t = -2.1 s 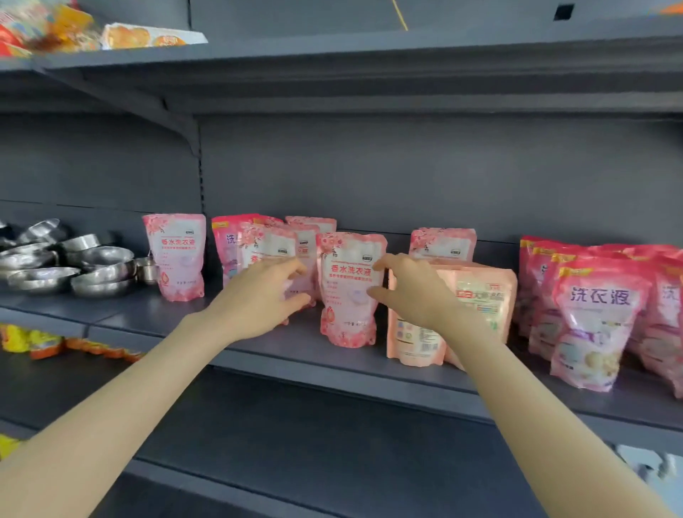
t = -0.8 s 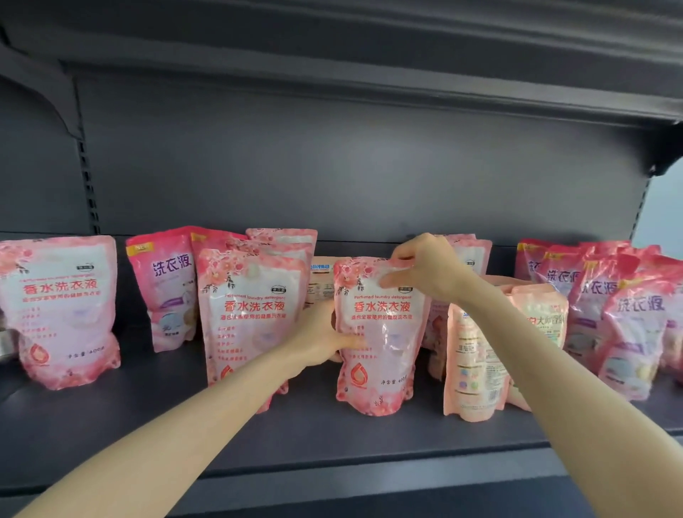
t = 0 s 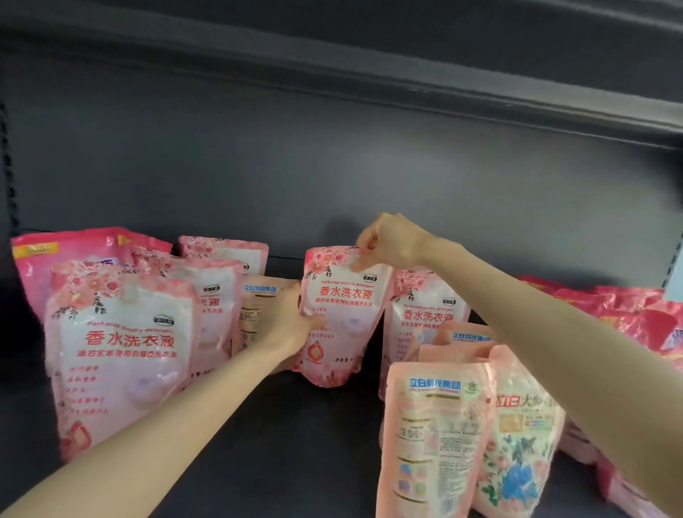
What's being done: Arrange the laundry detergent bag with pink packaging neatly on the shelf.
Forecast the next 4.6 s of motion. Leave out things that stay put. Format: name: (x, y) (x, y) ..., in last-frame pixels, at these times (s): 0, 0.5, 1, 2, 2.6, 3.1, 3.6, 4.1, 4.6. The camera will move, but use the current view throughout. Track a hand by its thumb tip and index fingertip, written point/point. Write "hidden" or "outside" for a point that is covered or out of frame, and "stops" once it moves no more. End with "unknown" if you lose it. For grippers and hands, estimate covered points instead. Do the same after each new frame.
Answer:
peach detergent pouch: (435, 443) (435, 443) (435, 443) (435, 443) (418, 434) (272, 440) outside outside outside
peach detergent pouch: (523, 433) (523, 433) (523, 433) (523, 433) (519, 443) (411, 434) (35, 448) outside (37, 372)
left hand: (328, 314)/(322, 292) (328, 318)/(324, 296) (332, 313)/(321, 296) (406, 271)/(404, 276) (477, 426)/(461, 387) (295, 416)/(288, 403) outside outside outside
right hand: (350, 268)/(372, 266) (345, 274)/(359, 270) (360, 268)/(357, 261) (452, 271)/(449, 263) (526, 405)/(509, 367) (417, 382)/(424, 384) outside outside outside

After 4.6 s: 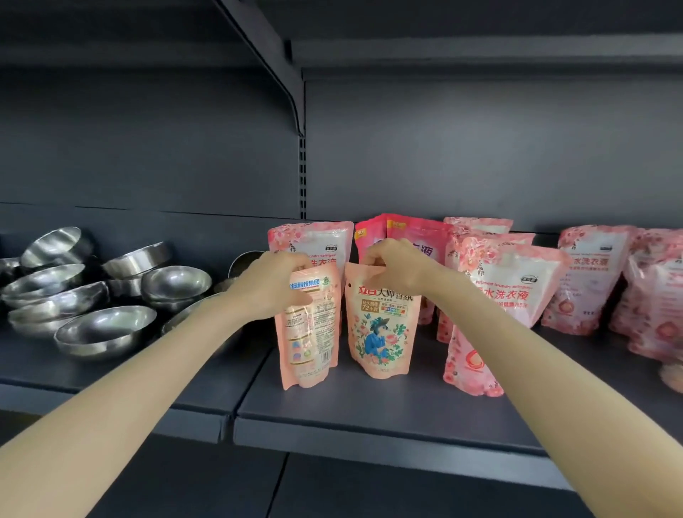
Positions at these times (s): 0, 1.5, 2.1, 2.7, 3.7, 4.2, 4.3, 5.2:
peach detergent pouch: (308, 326) (292, 316) stops
hot pink detergent pouch: (418, 240) (418, 264) (420, 206) (439, 155) outside outside outside outside
left hand: (312, 295)/(313, 274) (406, 223)/(404, 220) (408, 187)/(404, 168) (435, 164)/(434, 145) outside outside outside outside
right hand: (369, 280)/(373, 281) (426, 235)/(434, 230) (434, 155)/(438, 156) (458, 158)/(458, 136) outside outside outside outside

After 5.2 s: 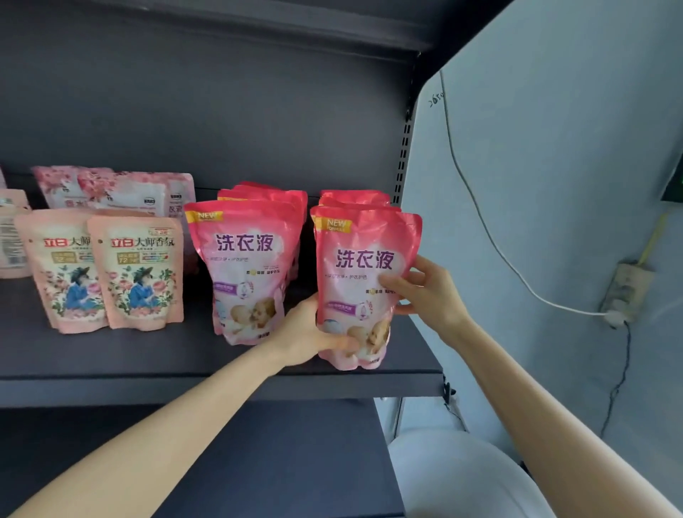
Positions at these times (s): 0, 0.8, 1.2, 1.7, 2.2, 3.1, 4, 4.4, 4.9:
left hand: (362, 344)/(352, 300) (358, 340)/(351, 303) (359, 334)/(354, 306) (358, 333)/(349, 313) (362, 334)/(337, 309) outside outside outside outside
right hand: (381, 277)/(384, 267) (365, 294)/(374, 261) (364, 291)/(376, 259) (362, 292)/(373, 263) (368, 293)/(386, 272) outside/(14, 218) outside outside outside

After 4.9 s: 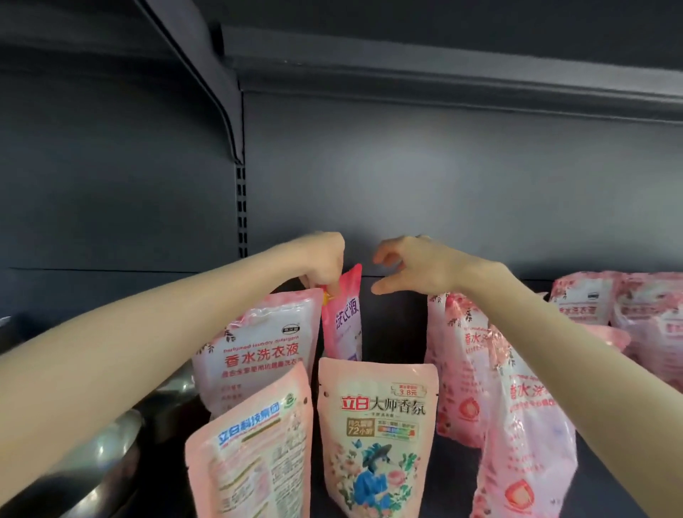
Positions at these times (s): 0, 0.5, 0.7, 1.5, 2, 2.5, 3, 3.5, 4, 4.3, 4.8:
hot pink detergent pouch: (344, 320) (362, 258) (378, 242) outside outside outside outside outside outside outside outside
left hand: (336, 295)/(328, 290) (361, 185)/(359, 183) (365, 165)/(356, 148) outside outside outside outside outside outside outside outside
right hand: (370, 284)/(371, 256) (377, 248)/(391, 224) (392, 218)/(402, 219) outside outside outside outside outside outside outside outside

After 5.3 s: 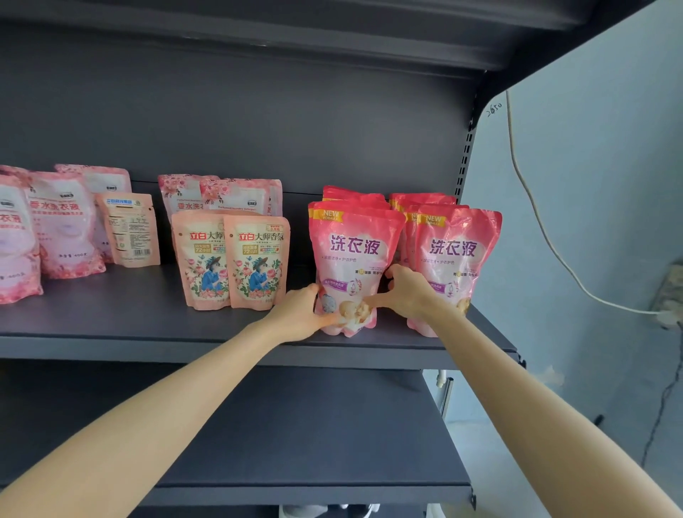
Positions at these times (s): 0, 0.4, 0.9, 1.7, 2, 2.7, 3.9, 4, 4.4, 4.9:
peach detergent pouch: (202, 261) (202, 261) (202, 261) (160, 248) (70, 254) (5, 259) (6, 252) stops
peach detergent pouch: (257, 262) (257, 262) (257, 262) (211, 251) (135, 252) (86, 256) (90, 243) stops
peach detergent pouch: hidden hidden hidden hidden (216, 271) (216, 271) (206, 257) (209, 258) (171, 247) outside
peach detergent pouch: hidden hidden hidden hidden (242, 251) (242, 251) (247, 250) (249, 251) (216, 238) outside
left hand: (344, 315)/(330, 288) (301, 275)/(298, 252) (173, 227)/(180, 204) (156, 208)/(150, 207) (61, 210)/(55, 212) outside (202, 229)/(197, 206) (201, 230)/(197, 208) (149, 206)/(150, 195) outside
right hand: (363, 298)/(382, 279) (356, 283)/(364, 262) (229, 226)/(239, 210) (196, 208)/(199, 207) (118, 207)/(126, 210) (63, 216)/(68, 209) (241, 231)/(257, 203) (247, 235)/(258, 215) (209, 207)/(213, 203) outside

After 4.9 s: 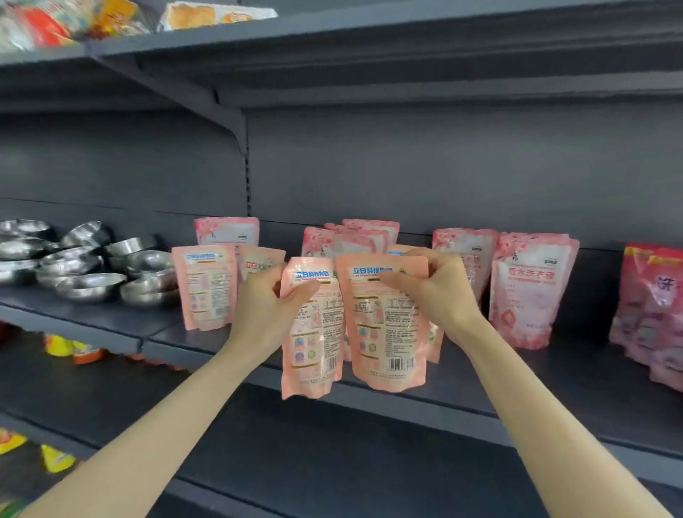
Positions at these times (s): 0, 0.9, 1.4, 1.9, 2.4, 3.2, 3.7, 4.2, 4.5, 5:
peach detergent pouch: (313, 327) (224, 298) (219, 298) (217, 298) (217, 298) (217, 298) (217, 298) (217, 298) hidden hidden
peach detergent pouch: (385, 320) (264, 295) (263, 295) (266, 304) (266, 304) (266, 304) (266, 304) (266, 304) (266, 304) hidden
pale pink floral detergent pouch: (227, 234) (227, 234) (227, 234) (227, 234) (227, 246) (187, 164) (286, 181) (508, 313) (548, 320) (539, 309)
left hand: (318, 279)/(314, 267) (210, 266)/(212, 255) (200, 263)/(206, 248) (203, 224)/(208, 213) (217, 230)/(204, 230) (182, 180)/(173, 164) (261, 203)/(245, 181) (496, 325)/(488, 284) (536, 326)/(531, 296) (534, 322)/(515, 297)
right hand: (382, 276)/(389, 277) (254, 265)/(259, 262) (248, 273)/(257, 259) (237, 227)/(248, 215) (233, 231)/(243, 228) (192, 136)/(194, 139) (291, 182)/(293, 178) (529, 283)/(536, 270) (567, 299)/(570, 289) (551, 303)/(555, 285)

